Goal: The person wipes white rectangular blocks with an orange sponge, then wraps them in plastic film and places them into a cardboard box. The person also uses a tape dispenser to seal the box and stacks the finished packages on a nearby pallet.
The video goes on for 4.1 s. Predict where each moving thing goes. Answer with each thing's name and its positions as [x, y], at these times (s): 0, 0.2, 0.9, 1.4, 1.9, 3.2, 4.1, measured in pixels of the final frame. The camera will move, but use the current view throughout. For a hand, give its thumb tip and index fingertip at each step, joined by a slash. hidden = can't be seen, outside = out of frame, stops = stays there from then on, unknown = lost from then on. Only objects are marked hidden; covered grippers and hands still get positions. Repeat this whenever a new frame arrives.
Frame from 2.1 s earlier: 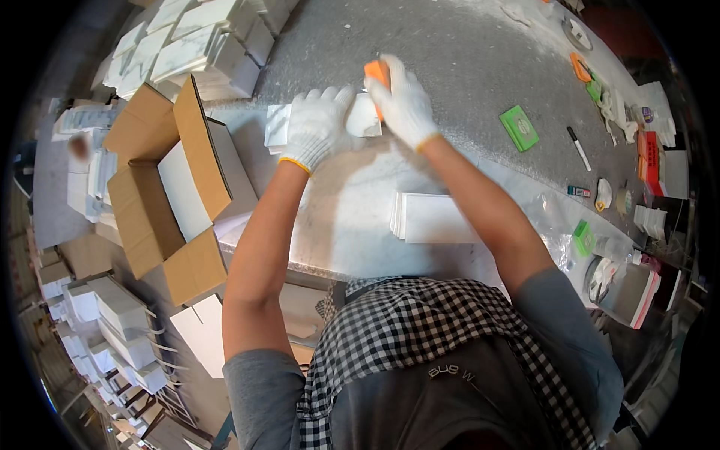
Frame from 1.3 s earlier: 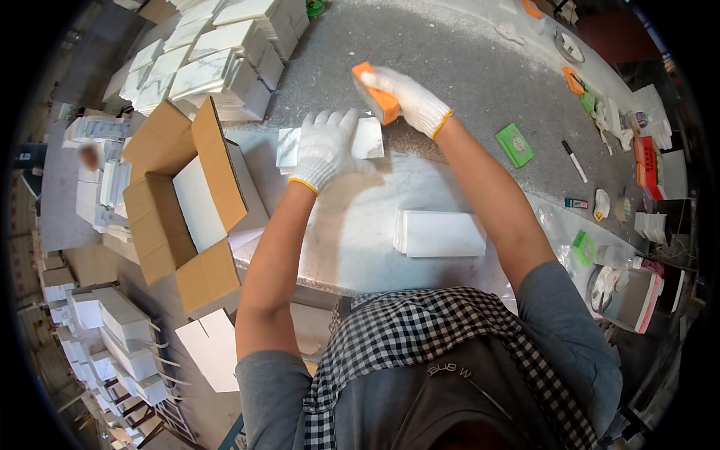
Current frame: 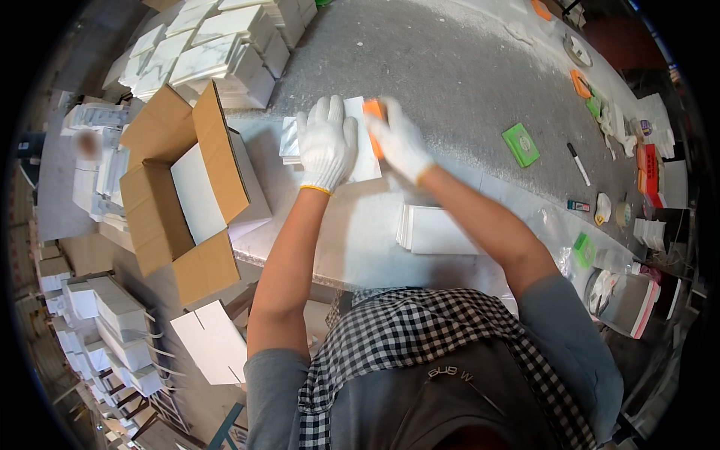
orange sanding sponge: [376, 124] [371, 102] [377, 160] [376, 158] [375, 152] [374, 140] [369, 67]
right hand: [365, 117]/[382, 101] [362, 98]/[379, 82] [366, 163]/[383, 128] [364, 159]/[383, 124] [365, 152]/[384, 119] [367, 142]/[383, 110] [356, 62]/[380, 45]

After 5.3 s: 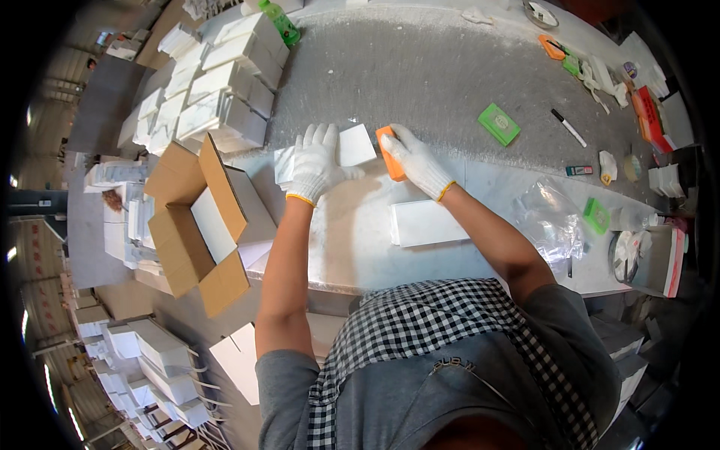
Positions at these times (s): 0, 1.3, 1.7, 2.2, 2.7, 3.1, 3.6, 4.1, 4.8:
orange sanding sponge: [390, 153] [366, 118] [374, 139] [371, 122] [364, 116] [376, 142] [379, 136] [367, 128] [373, 131]
left hand: [357, 170]/[331, 125] [359, 168]/[338, 136] [357, 169]/[338, 138] [358, 168]/[337, 138] [358, 167]/[337, 139] [356, 168]/[338, 138] [356, 168]/[338, 134] [360, 169]/[339, 137] [342, 166]/[347, 127]
right hand: [384, 138]/[391, 126] [358, 116]/[370, 99] [365, 131]/[377, 111] [361, 115]/[373, 100] [354, 112]/[368, 96] [365, 134]/[376, 115] [370, 121]/[374, 118] [357, 123]/[371, 101] [358, 118]/[358, 115]

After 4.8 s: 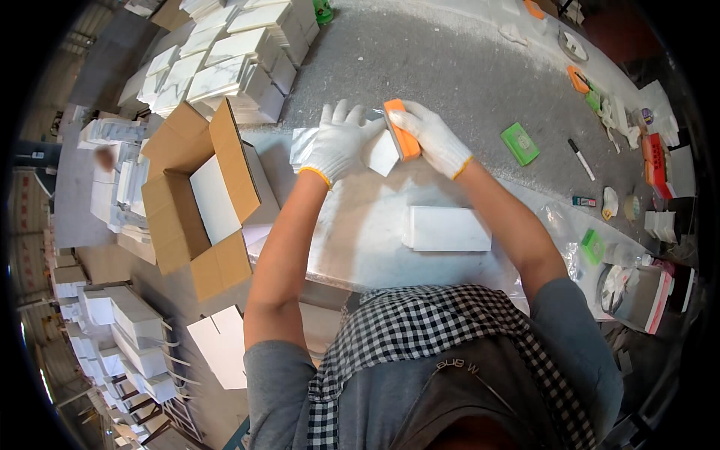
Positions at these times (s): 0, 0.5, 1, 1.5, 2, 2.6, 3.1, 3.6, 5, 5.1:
orange sanding sponge: [402, 128] [416, 154] [381, 102] [378, 98] [379, 92] [430, 122] stops
white marble tile: [374, 147] [371, 145] [372, 145] [373, 147] [371, 147] [374, 143] [367, 148] [367, 146] [448, 153] [454, 165]
left hand: [361, 158]/[375, 118] [362, 133]/[346, 114] [364, 133]/[345, 111] [365, 134]/[345, 110] [364, 133]/[346, 112] [375, 139]/[356, 111] [364, 102]/[345, 84] [345, 108]/[334, 100] [350, 194]/[338, 177] [357, 204]/[345, 186]
right hand: [392, 112]/[387, 108] [409, 142]/[411, 137] [373, 93]/[386, 85] [370, 91]/[384, 75] [371, 80]/[388, 69] [381, 169]/[375, 167] [381, 167]/[375, 168] [373, 190]/[378, 173] [461, 188]/[453, 129] [467, 197]/[457, 141]

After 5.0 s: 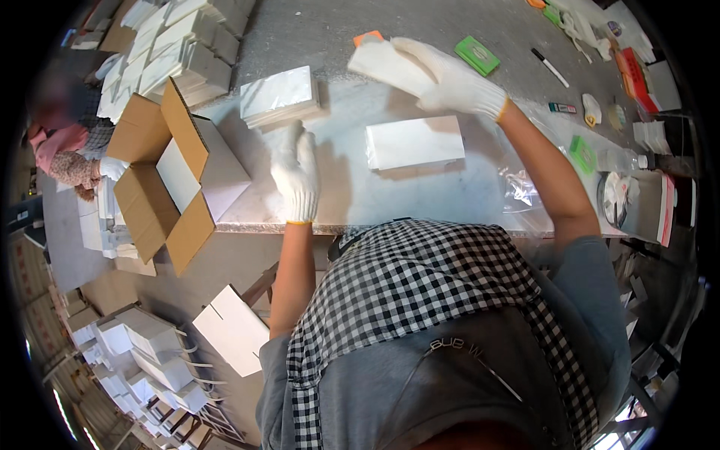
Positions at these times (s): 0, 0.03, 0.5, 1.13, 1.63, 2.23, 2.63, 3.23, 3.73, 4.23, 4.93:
white marble tile: [396, 69] [404, 78] [412, 141] [414, 140] [415, 146] [418, 142] [418, 142] [418, 142] [409, 140] hidden hidden
stack of white marble tiles: [415, 143] [415, 143] [415, 143] [417, 144] [417, 147] [417, 144] [417, 144] [417, 144] [409, 144] [411, 162] [414, 170]
clear plastic film: hidden hidden hidden [412, 103] [407, 105] [398, 99] [408, 92] [411, 143] [409, 138] [412, 155] [413, 167]
left hand: [303, 131]/[291, 120] [313, 139]/[300, 127] [387, 171]/[346, 130] [370, 151]/[351, 131] [373, 126]/[361, 120] [356, 96]/[342, 81] [383, 96]/[383, 93] [377, 138]/[358, 138] [396, 145]/[386, 138] [402, 194]/[359, 143] [398, 204]/[363, 137]
right hand: [415, 97]/[393, 44] [424, 105]/[399, 52] [442, 155]/[402, 122] [451, 111]/[453, 82] [435, 110]/[446, 95] [437, 102]/[422, 70] [437, 92]/[425, 68] [446, 169]/[445, 161] [435, 136]/[435, 118] [435, 190]/[446, 130] [434, 209]/[436, 142]

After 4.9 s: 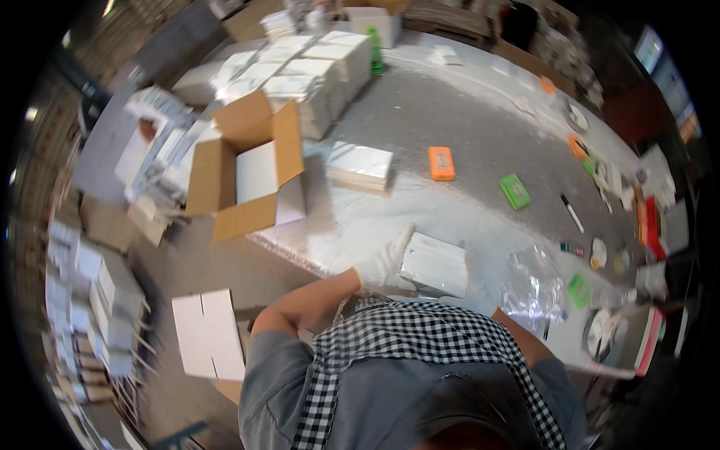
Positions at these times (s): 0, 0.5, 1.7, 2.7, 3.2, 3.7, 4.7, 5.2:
stack of white marble tiles: [434, 264] [422, 251] [250, 148] stops
clear plastic film: [434, 262] [421, 249] [250, 146] stops
left hand: [412, 288]/[406, 225] [396, 291]/[378, 212] [242, 178]/[228, 139] [229, 201]/[231, 159] [349, 167]/[321, 158] [344, 153]/[344, 155] [313, 168]/[324, 179] [310, 174]/[325, 184]
right hand: [438, 303]/[459, 250] [442, 297]/[458, 232] [279, 163]/[263, 125] [407, 160]/[419, 162] [386, 155]/[386, 167] [393, 148]/[401, 164] [428, 54]/[436, 53] [433, 69]/[445, 67]

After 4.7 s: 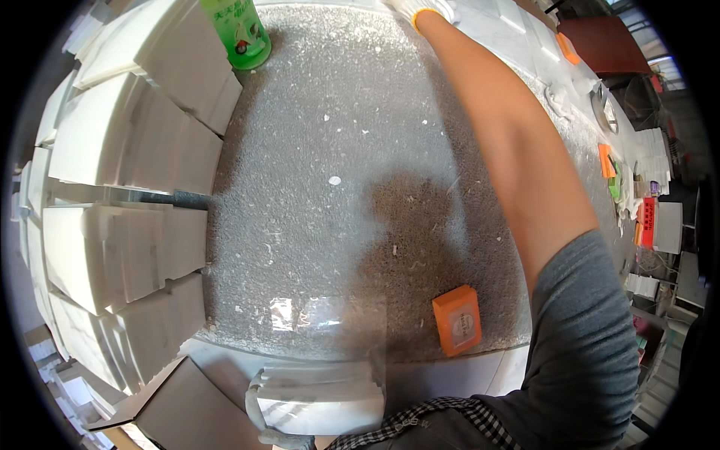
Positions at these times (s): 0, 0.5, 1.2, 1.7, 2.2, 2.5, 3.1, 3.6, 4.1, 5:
stack of grey-veined marble tiles: [319, 399] [319, 399] [319, 399] [319, 399] [319, 399] [319, 399] [319, 399] [319, 399] [322, 394] [396, 398]
small bunch of white tiles: hidden hidden [449, 96] [461, 102] [537, 398] [498, 437] [424, 435] [339, 425] [320, 372] [398, 393]
clear plastic film: [326, 321] [326, 321] [326, 321] [326, 321] [326, 321] [326, 321] [329, 337] hidden hidden [377, 331]
left hand: [255, 438]/[257, 374] [257, 441]/[263, 378] [258, 423]/[256, 363] [256, 402]/[255, 356] [247, 406]/[240, 356] outside/[297, 428] [373, 405]/[326, 394] [239, 349]/[211, 330] [244, 373]/[257, 339] [371, 378]/[365, 357]
right hand: outside [392, 16]/[411, 8] [417, 91]/[452, 48] [441, 101]/[449, 73] [578, 390]/[531, 381] [532, 429]/[489, 431] [446, 449]/[408, 428] [361, 434]/[323, 410] [396, 357]/[383, 305] [433, 363]/[432, 319]

